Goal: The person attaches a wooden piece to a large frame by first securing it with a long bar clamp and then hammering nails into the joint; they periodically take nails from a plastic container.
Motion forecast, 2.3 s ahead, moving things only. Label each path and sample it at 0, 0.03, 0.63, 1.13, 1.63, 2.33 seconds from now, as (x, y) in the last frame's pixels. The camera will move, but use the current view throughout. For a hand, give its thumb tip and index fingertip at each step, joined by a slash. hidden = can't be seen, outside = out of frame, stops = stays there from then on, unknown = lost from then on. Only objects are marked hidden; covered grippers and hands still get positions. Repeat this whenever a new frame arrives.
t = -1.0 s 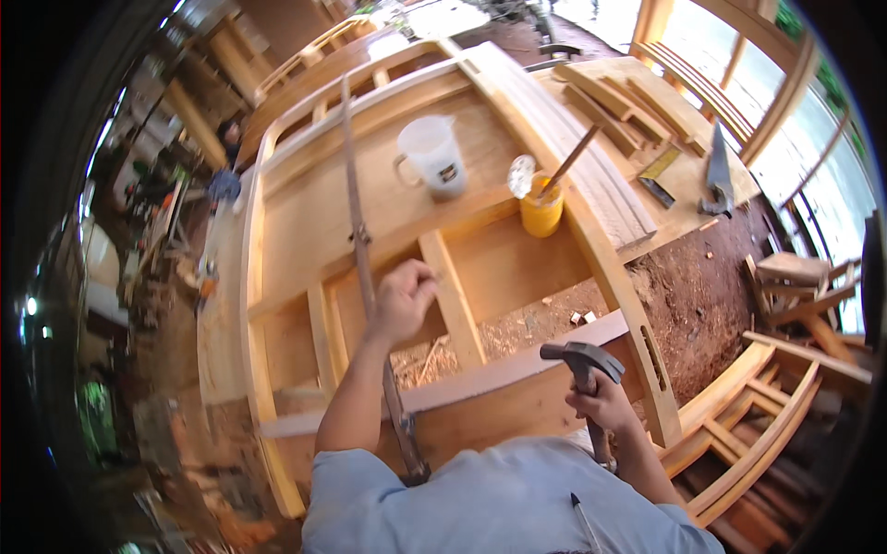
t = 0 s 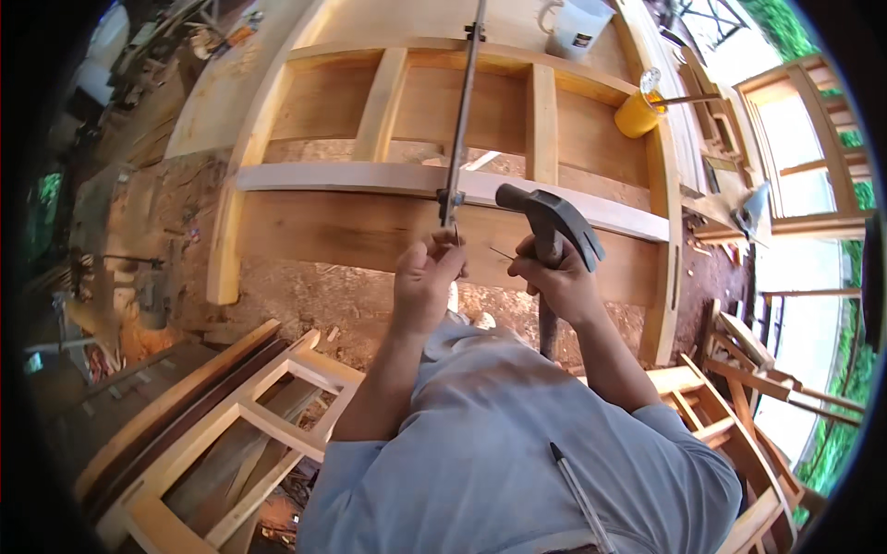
claw hammer with wooden handle: (550, 253) (549, 256) (461, 289) (408, 264) (448, 192) (399, 118)
small metal nail: (502, 253) (503, 256) (417, 292) hidden hidden hidden
left hand: (461, 251)/(464, 245) (453, 257)/(456, 250) (399, 301)/(400, 296) (318, 215)/(318, 220) (359, 136)/(338, 147) (399, 102)/(382, 108)
right hand: (516, 263)/(520, 251) (516, 267)/(520, 254) (434, 303)/(434, 271) (382, 269)/(392, 250) (431, 185)/(442, 179) (380, 117)/(383, 130)

